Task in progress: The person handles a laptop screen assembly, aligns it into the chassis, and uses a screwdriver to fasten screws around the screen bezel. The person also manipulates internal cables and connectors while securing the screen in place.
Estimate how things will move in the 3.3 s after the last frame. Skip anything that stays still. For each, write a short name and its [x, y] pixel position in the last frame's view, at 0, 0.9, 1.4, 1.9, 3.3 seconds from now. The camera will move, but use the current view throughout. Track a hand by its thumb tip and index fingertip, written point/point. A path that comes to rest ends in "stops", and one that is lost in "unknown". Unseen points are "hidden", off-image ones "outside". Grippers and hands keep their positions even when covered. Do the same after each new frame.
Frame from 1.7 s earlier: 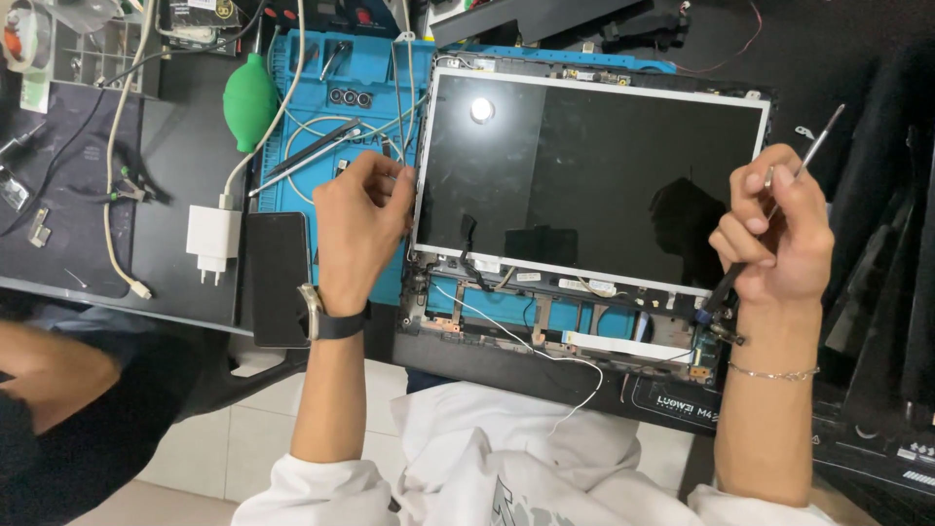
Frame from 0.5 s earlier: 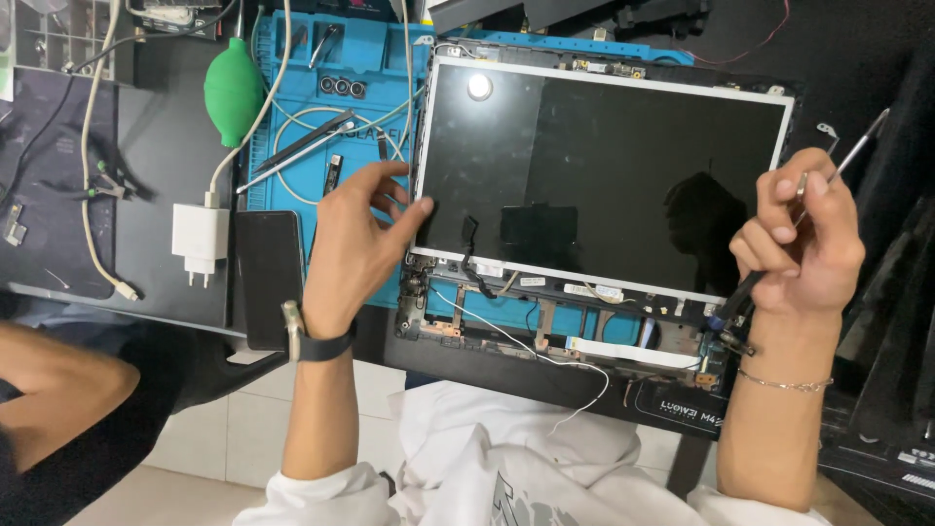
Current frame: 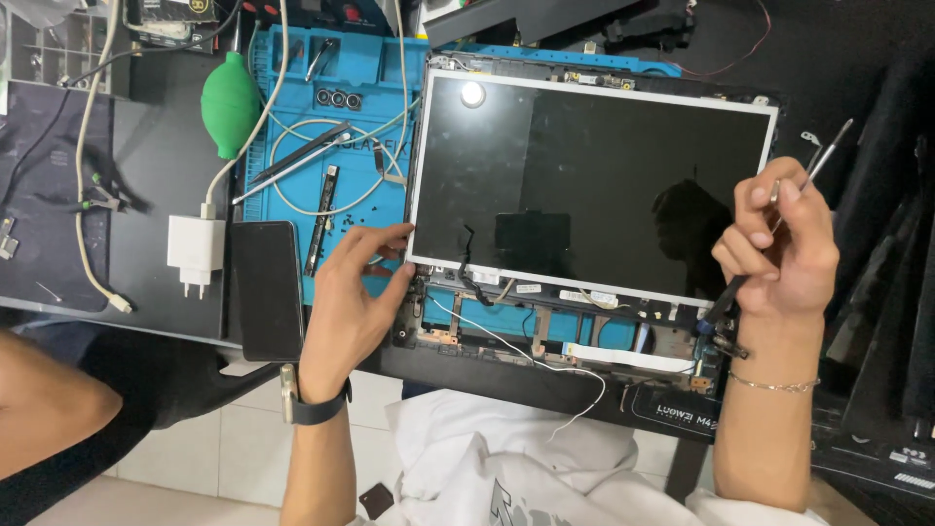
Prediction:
black-handled precision screwdriver: [774, 229] [748, 242] hidden hidden [405, 276]
left hand: [413, 266]/[411, 224] [685, 279]/[695, 236] [634, 261]/[638, 250] [361, 249]/[362, 245] [338, 305]/[336, 295]
right hand: [798, 183]/[768, 215] [696, 243]/[691, 250] [714, 241]/[702, 249] [803, 220]/[785, 228] [409, 296]/[403, 286]

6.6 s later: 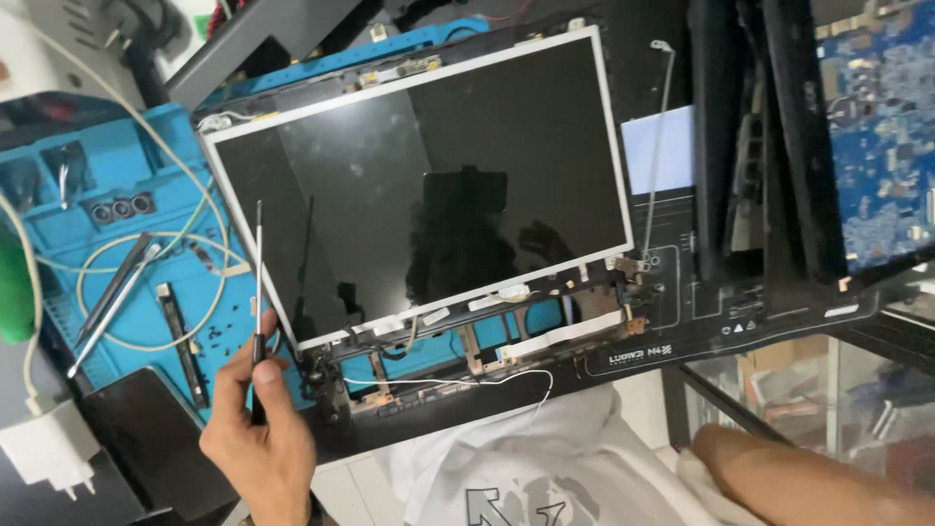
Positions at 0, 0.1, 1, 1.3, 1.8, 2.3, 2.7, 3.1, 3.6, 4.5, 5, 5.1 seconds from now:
laptop screen assembly: [424, 193] [424, 193] [436, 186] [440, 172] [438, 166] [435, 163] [443, 168] [449, 165] [449, 171] [450, 165] [452, 188] [451, 195]
black-handled precision screwdriver: [259, 321] [258, 323] [300, 317] [305, 310] [306, 312] [306, 309] [306, 312] [303, 310] [307, 315] [310, 310] [272, 306] [264, 303]
thin metal hinge bracket: [654, 164] [654, 164] [667, 147] [678, 121] [636, 95] [591, 119] [612, 117] [620, 113] [621, 119] [637, 101] [636, 139] [632, 151]
left hand: [265, 359]/[265, 342] [268, 355]/[267, 340] [304, 352]/[297, 353] [310, 346]/[303, 348] [313, 345]/[307, 347] [311, 343]/[304, 349] [312, 344]/[305, 352] [312, 343]/[303, 348] [314, 344]/[307, 347] [314, 342]/[311, 352] [283, 342]/[278, 335] [276, 337]/[272, 337]

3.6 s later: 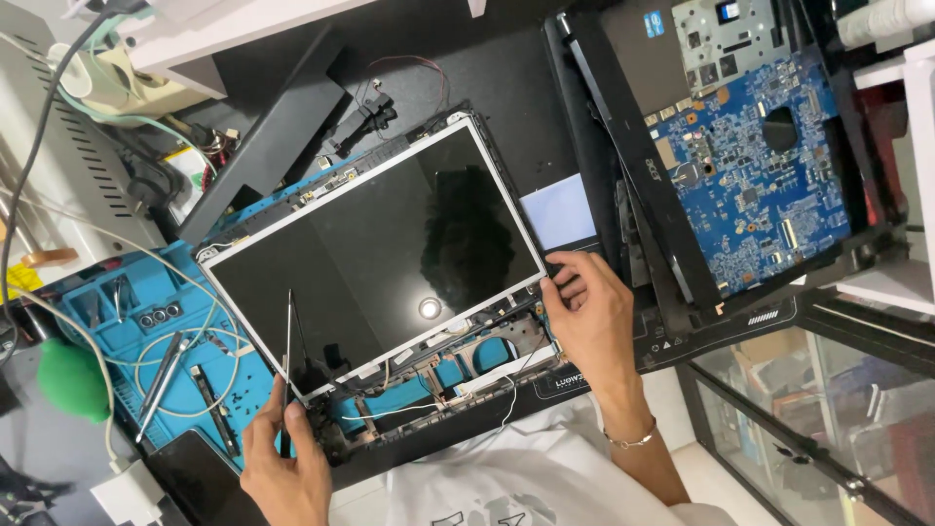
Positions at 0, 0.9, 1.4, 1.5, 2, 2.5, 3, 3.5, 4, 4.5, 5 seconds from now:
laptop screen assembly: [374, 257] [368, 258] [376, 272] [376, 277] [418, 260] [419, 269] [409, 284] [389, 293] [381, 310] [380, 351] [380, 351]
black-handled precision screwdriver: [286, 380] [287, 376] [258, 377] [250, 376] [416, 169] [405, 150] [398, 156] [371, 217] [335, 305] [382, 314] [387, 356]
thin metal hinge bracket: [511, 193] [506, 188] [517, 214] [518, 222] [517, 222] [526, 241] [522, 245] [525, 249] [523, 254] [510, 257] [510, 257]
left hand: [292, 403]/[289, 405] [291, 403]/[292, 409] [267, 405]/[266, 398] [260, 403]/[260, 401] [395, 198]/[392, 173] [392, 172]/[392, 150] [391, 170]/[393, 149] [350, 245]/[347, 220] [325, 329]/[316, 307] [354, 344]/[352, 321] [359, 383]/[369, 355]
right hand: [545, 279]/[548, 261] [496, 250]/[514, 182] [504, 276]/[515, 198] [503, 286]/[518, 206] [501, 290]/[514, 202] [492, 219]/[504, 144] [488, 220]/[491, 144] [492, 220]/[489, 147] [495, 228]/[483, 153] [490, 257]/[480, 193] [496, 303]/[488, 292]

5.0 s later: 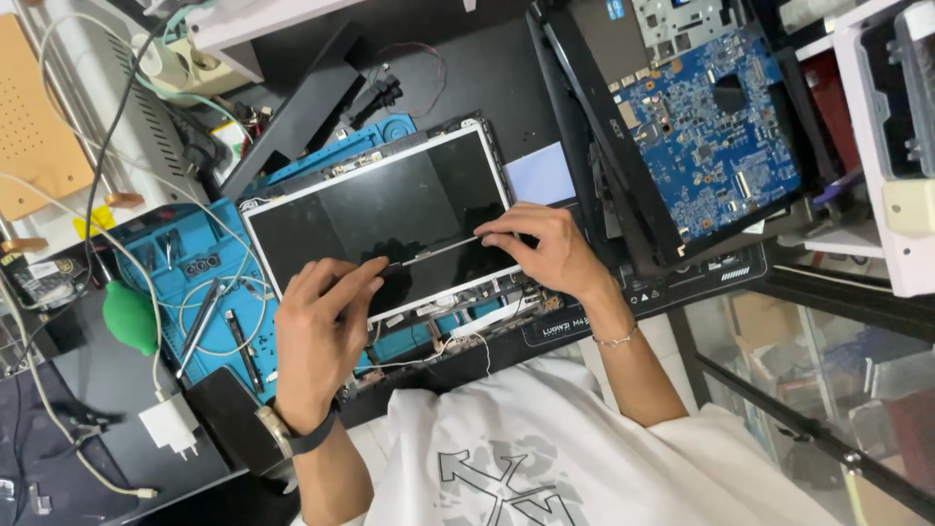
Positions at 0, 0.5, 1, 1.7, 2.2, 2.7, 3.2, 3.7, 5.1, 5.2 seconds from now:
laptop screen assembly: [380, 231] [380, 231] [380, 231] [405, 218] [409, 218] [309, 225] [296, 227] [305, 225] [412, 283] [415, 280]
black-handled precision screwdriver: [397, 263] [383, 276] [403, 244] [420, 78] [431, 65] hidden hidden hidden hidden hidden
left hand: [375, 285]/[383, 259] [357, 293]/[380, 266] [384, 261]/[382, 251] [395, 106]/[390, 107] [408, 103]/[406, 105] [442, 105]/[441, 112] [456, 106]/[449, 107] [468, 104]/[463, 102] [478, 115]/[467, 125] [468, 113]/[460, 120]
right hand: [490, 238]/[483, 228] [477, 268]/[474, 255] [475, 242]/[472, 232] [478, 128]/[479, 113] [468, 123]/[460, 113] [467, 127]/[465, 126] [467, 121]/[470, 125] [465, 123]/[469, 114] stops

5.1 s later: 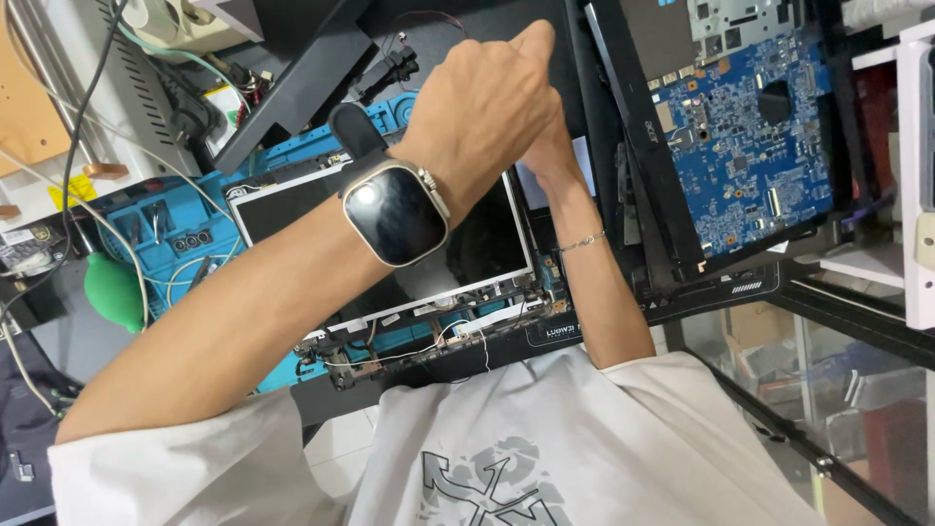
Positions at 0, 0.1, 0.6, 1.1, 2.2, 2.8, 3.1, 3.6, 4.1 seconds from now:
laptop screen assembly: [416, 275] [419, 272] [413, 236] [385, 226] stops
black-handled precision screwdriver: hidden hidden hidden [351, 191] [349, 270] [420, 310] [427, 312] [436, 299] [454, 288]
left hand: [505, 101]/[492, 111] [494, 97]/[484, 105] [464, 90]/[450, 99] [327, 208]/[323, 209] [325, 296]/[324, 290] [396, 324]/[393, 317] [406, 325]/[402, 317] [417, 316]/[410, 300] [438, 301]/[430, 293]
right hand: [486, 106]/[492, 97] [492, 103]/[492, 95] [489, 111]/[480, 99] [547, 159]/[549, 129] [541, 131]/[545, 129] [529, 256]/[526, 256] [532, 256]/[529, 255] [529, 246]/[530, 242] [529, 236]/[527, 229]

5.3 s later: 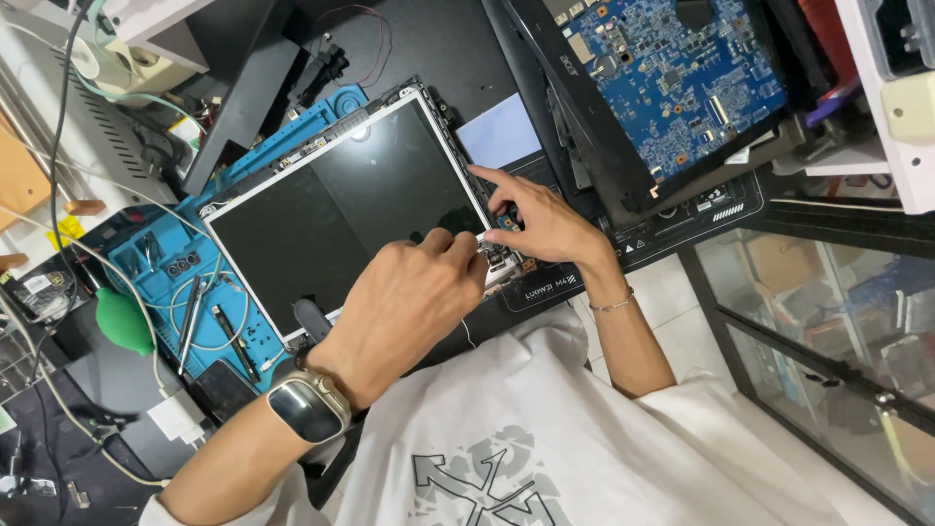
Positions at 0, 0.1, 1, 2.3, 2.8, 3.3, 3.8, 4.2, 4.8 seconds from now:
left hand: [449, 283]/[446, 273] [447, 280]/[445, 270] [451, 282]/[449, 271] [378, 283]/[386, 263] [427, 287]/[423, 281] [447, 275]/[443, 269] [466, 282]/[459, 275] [457, 270]/[446, 264] [459, 267]/[448, 254]
right hand: [488, 242]/[473, 165] [488, 242]/[473, 165] [487, 243]/[472, 166] [458, 237]/[460, 225] [494, 214]/[486, 177] [492, 239]/[487, 188] [507, 233]/[489, 190] stops

